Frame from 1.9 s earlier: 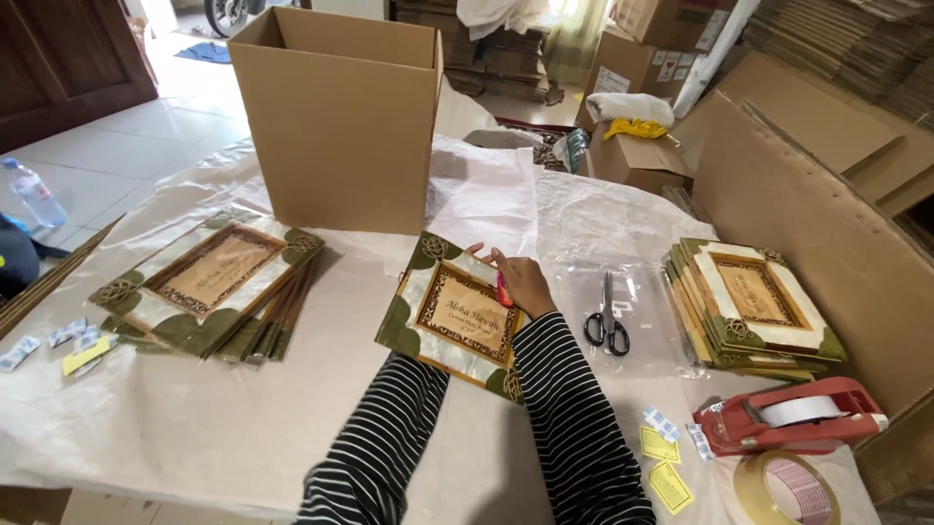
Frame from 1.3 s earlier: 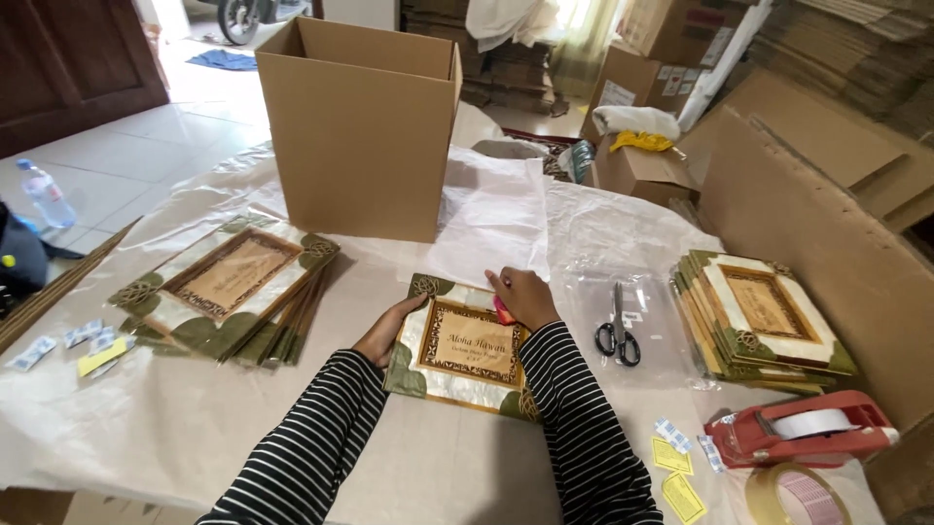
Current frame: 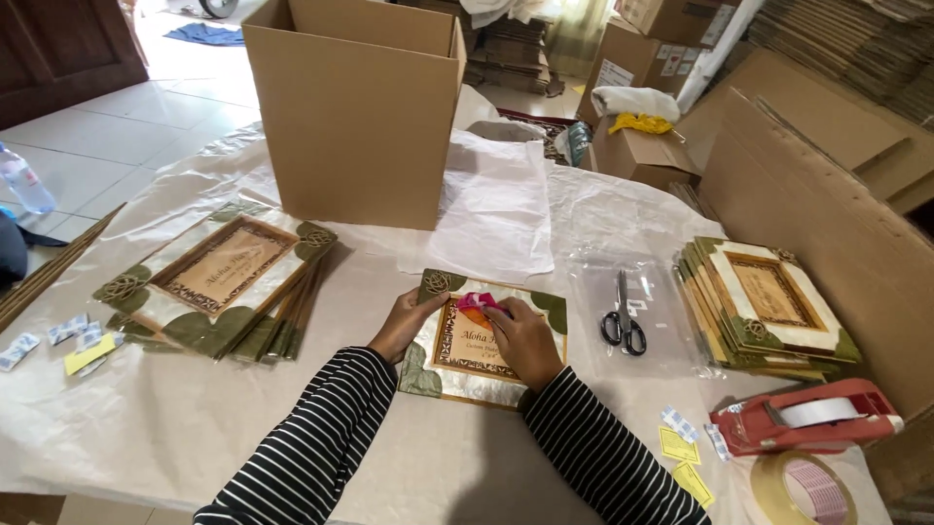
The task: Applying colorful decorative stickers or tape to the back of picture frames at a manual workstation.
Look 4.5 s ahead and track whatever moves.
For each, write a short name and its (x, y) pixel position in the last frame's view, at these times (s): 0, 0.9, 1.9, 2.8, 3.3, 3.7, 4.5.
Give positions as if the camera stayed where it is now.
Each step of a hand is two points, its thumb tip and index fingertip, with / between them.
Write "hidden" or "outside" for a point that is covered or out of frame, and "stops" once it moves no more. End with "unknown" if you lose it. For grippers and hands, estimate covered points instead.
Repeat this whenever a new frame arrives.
pink multicolored cloth: (479, 308) (500, 313) (531, 319) (496, 363) (441, 383) (447, 391) (432, 390)
left hand: (456, 293)/(453, 286) (464, 313)/(456, 298) (466, 312)/(459, 297) stops
right hand: (489, 322)/(483, 312) (505, 326)/(502, 321) (534, 329)/(535, 331) (499, 372)/(491, 362) (462, 392)/(452, 385) (467, 393)/(456, 391) (444, 399)/(429, 393)

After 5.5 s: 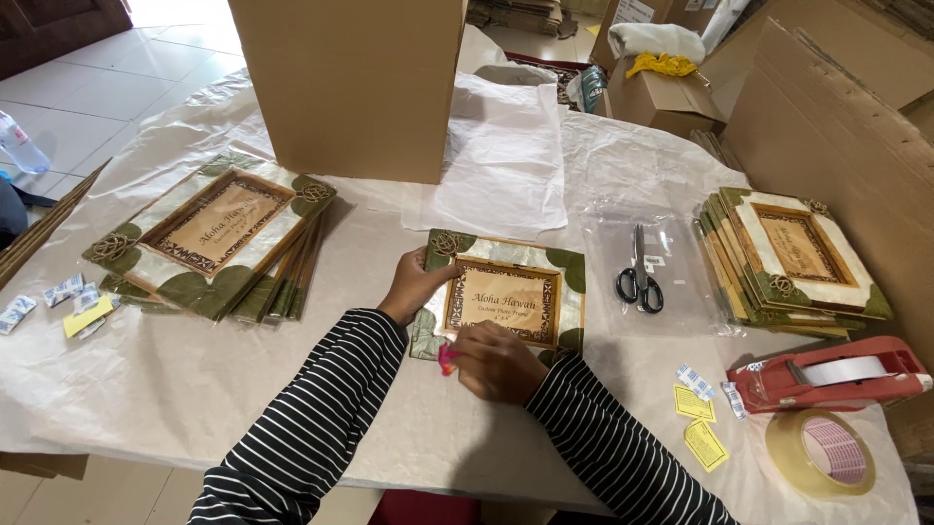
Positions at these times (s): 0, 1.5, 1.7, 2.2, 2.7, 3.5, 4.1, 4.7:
pink multicolored cloth: (448, 357) (457, 319) (457, 318) (506, 284) (512, 293) (537, 276) stops
right hand: (457, 362)/(449, 363) (466, 345)/(455, 327) (480, 332)/(460, 325) (517, 288)/(512, 277) (503, 305)/(520, 264) (527, 274)/(555, 241) (535, 271)/(549, 240) (538, 271)/(549, 241)

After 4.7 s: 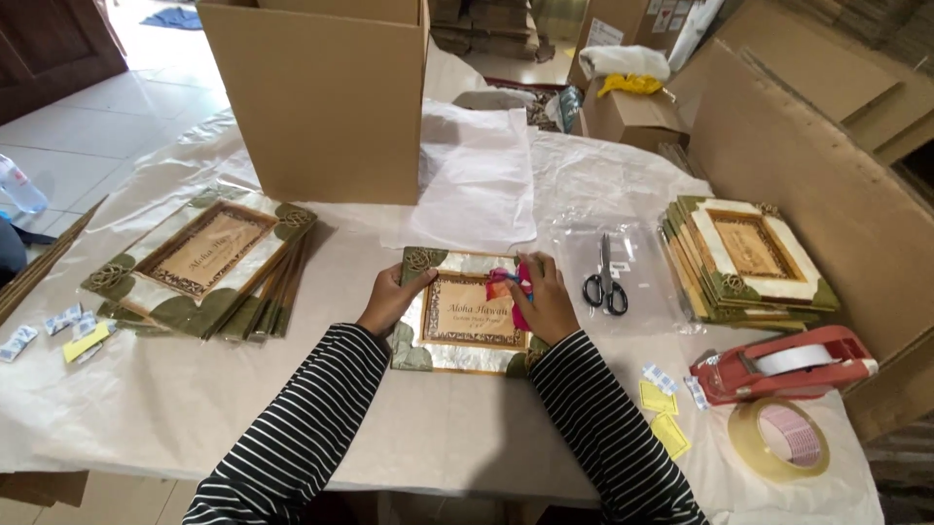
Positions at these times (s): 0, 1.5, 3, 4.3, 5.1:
pink multicolored cloth: (511, 289) (489, 291) (497, 287) (448, 313) (490, 287)
right hand: (509, 282)/(518, 254) (496, 302)/(501, 292) (510, 299)/(502, 290) (433, 369)/(428, 322) (467, 322)/(473, 299)

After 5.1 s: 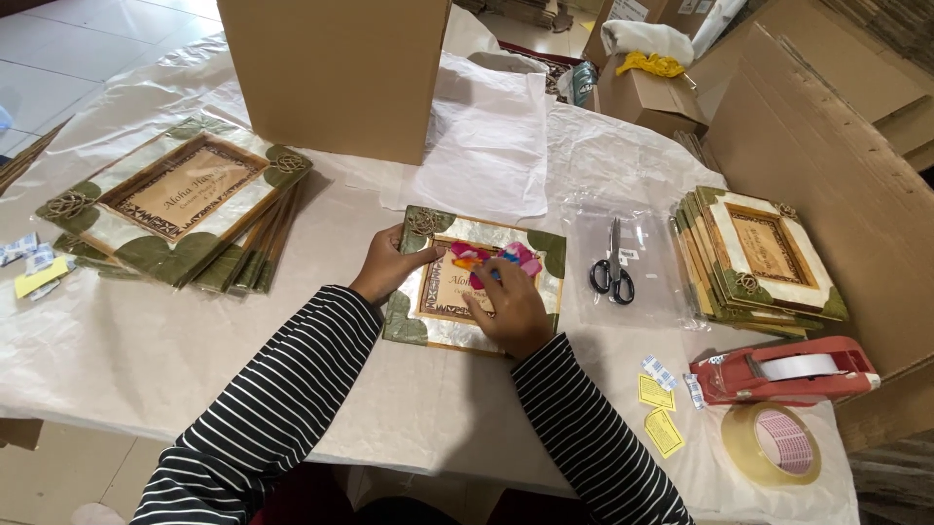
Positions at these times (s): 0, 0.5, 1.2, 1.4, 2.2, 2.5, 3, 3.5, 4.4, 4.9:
pink multicolored cloth: (493, 261) (504, 259) (504, 262) (516, 248) (510, 278) (478, 281) (452, 283) (500, 270) (550, 241) (548, 243)
right hand: (465, 296)/(474, 271) (482, 281)/(493, 269) (488, 281)/(500, 292) (507, 267)/(514, 264) (494, 313)/(499, 308) (453, 319)/(461, 313) (441, 326)/(450, 316) (495, 294)/(500, 288) (556, 252)/(557, 248) (550, 260)/(550, 250)

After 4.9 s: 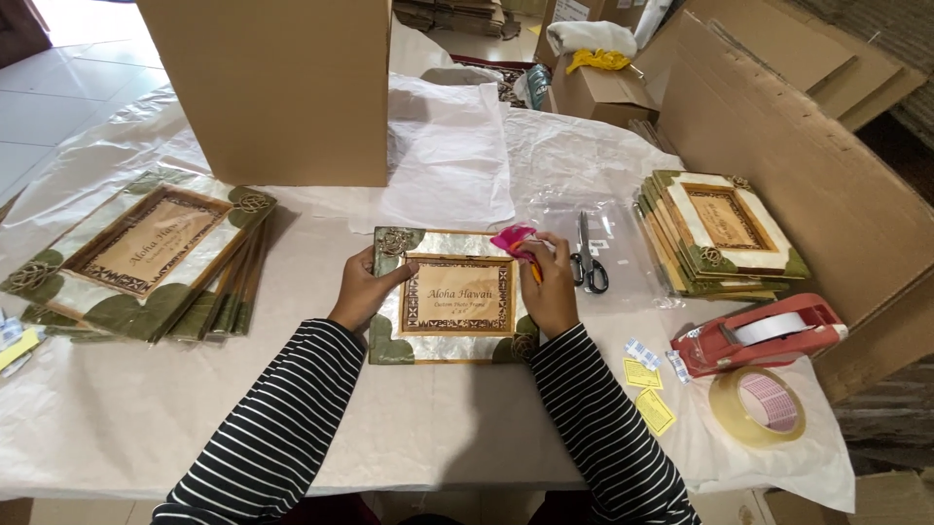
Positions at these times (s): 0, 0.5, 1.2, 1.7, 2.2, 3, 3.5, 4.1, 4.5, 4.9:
pink multicolored cloth: (518, 245) (515, 251) (512, 255) (511, 259) (511, 265) (511, 254) (512, 259) (510, 268) (510, 273) (509, 264)
right hand: (523, 262)/(521, 252) (517, 268)/(511, 264) (511, 289)/(508, 291) (508, 308)/(509, 314) (508, 315)/(505, 317) (514, 292)/(504, 278) (507, 302)/(503, 280) (505, 313)/(504, 307) (505, 319)/(504, 313) (505, 294)/(507, 290)

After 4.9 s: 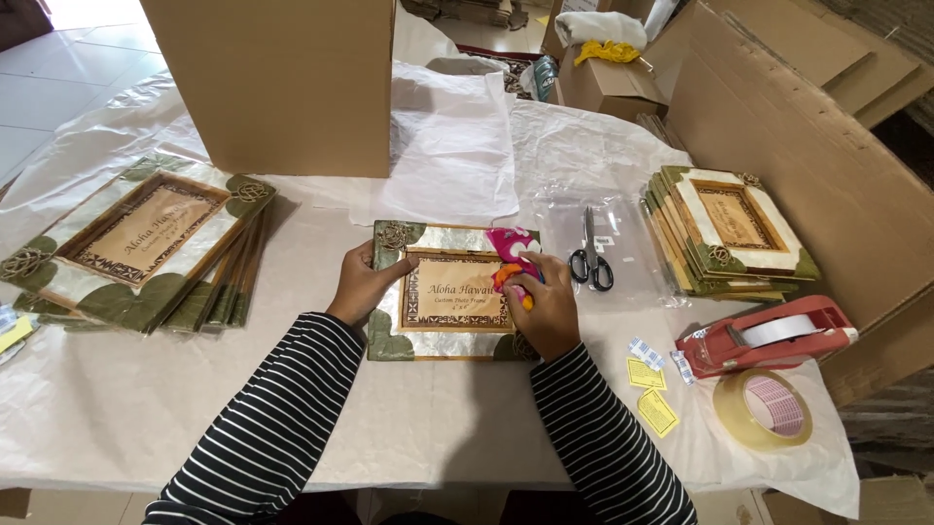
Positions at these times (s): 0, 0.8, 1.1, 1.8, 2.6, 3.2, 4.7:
pink multicolored cloth: (512, 260) (498, 276) (495, 290) (498, 301) (502, 292) (503, 289) (522, 271)
right hand: (507, 291)/(510, 287) (523, 285)/(506, 281) (513, 301)/(505, 297) (503, 317)/(507, 307) (505, 313)/(501, 292) (511, 302)/(505, 293) (508, 313)/(509, 265)

